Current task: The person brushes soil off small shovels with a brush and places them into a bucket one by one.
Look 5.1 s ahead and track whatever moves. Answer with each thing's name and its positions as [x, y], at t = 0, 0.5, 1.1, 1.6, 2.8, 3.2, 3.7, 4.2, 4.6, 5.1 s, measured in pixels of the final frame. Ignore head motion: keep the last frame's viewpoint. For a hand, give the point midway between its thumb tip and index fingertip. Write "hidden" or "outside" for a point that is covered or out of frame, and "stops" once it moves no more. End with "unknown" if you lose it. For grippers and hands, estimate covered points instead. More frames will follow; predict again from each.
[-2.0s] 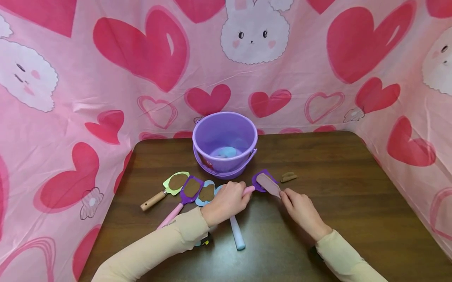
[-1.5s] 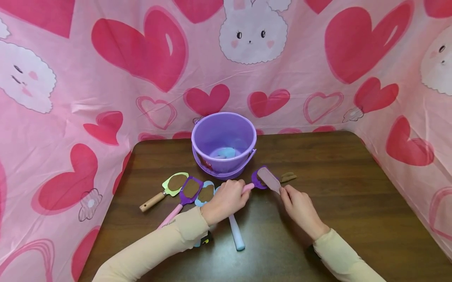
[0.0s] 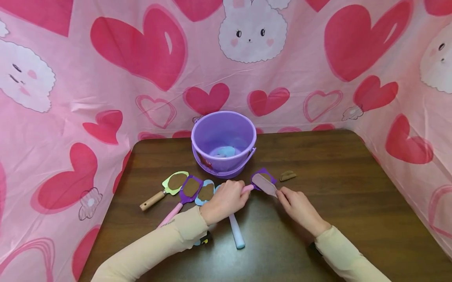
pink cleaning brush: [266, 186] [271, 182] [272, 181] [272, 181] [272, 182] [270, 181] [274, 178] [270, 181] [279, 177] [269, 182]
right hand: [282, 199] [286, 196] [286, 195] [286, 196] [286, 196] [285, 195] [288, 192] [286, 194] [293, 190] [284, 196]

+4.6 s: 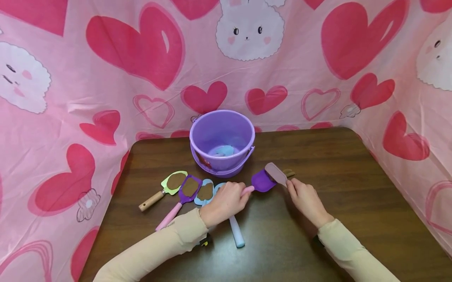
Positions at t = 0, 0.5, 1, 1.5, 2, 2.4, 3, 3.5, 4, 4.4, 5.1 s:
pink cleaning brush: [278, 175] [268, 181] [267, 183] [281, 171] [281, 172] [271, 179] [271, 176] [281, 171] [282, 173] [282, 171] [288, 167]
right hand: [292, 188] [284, 194] [282, 196] [295, 187] [294, 188] [285, 193] [287, 190] [292, 188] [290, 189] [291, 187] [299, 182]

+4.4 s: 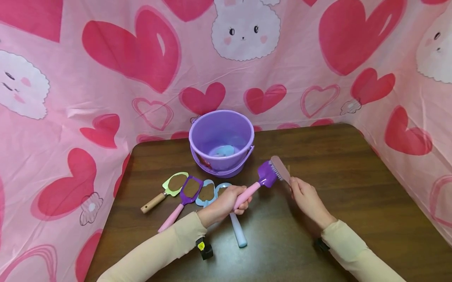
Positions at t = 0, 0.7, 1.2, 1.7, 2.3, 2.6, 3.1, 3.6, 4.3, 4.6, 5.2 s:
pink cleaning brush: [282, 170] [288, 165] [296, 163] [294, 167] [294, 170] [296, 170] [297, 170] [299, 171] [295, 171] [293, 171] [291, 172]
purple shovel with pink handle: [256, 186] [259, 190] [232, 157] [214, 141] [219, 150] stops
left hand: [248, 195] [250, 201] [219, 170] [204, 147] [214, 146] [216, 148] [217, 149] [216, 148] [214, 145] [213, 155] [217, 181]
right hand: [292, 186] [300, 180] [308, 179] [308, 182] [308, 185] [309, 186] [311, 186] [312, 187] [309, 187] [307, 186] [305, 187]

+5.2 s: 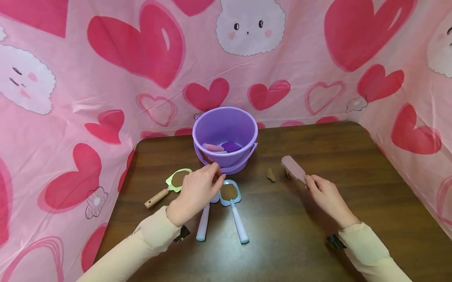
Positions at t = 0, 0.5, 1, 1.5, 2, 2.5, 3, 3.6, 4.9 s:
pink cleaning brush: [295, 170] [296, 170] [296, 171] [297, 172] [296, 174] [295, 175] [292, 176] [287, 178] [271, 176]
light blue shovel: [234, 210] [234, 210] [234, 210] [235, 209] [235, 207] [232, 206] [231, 201] [236, 192] [248, 183]
left hand: [220, 177] [227, 199] [235, 211] [243, 220] [244, 219] [237, 220] [230, 208] [230, 202] [241, 190]
right hand: [309, 185] [310, 186] [310, 187] [311, 187] [309, 187] [309, 189] [306, 190] [300, 192] [285, 189]

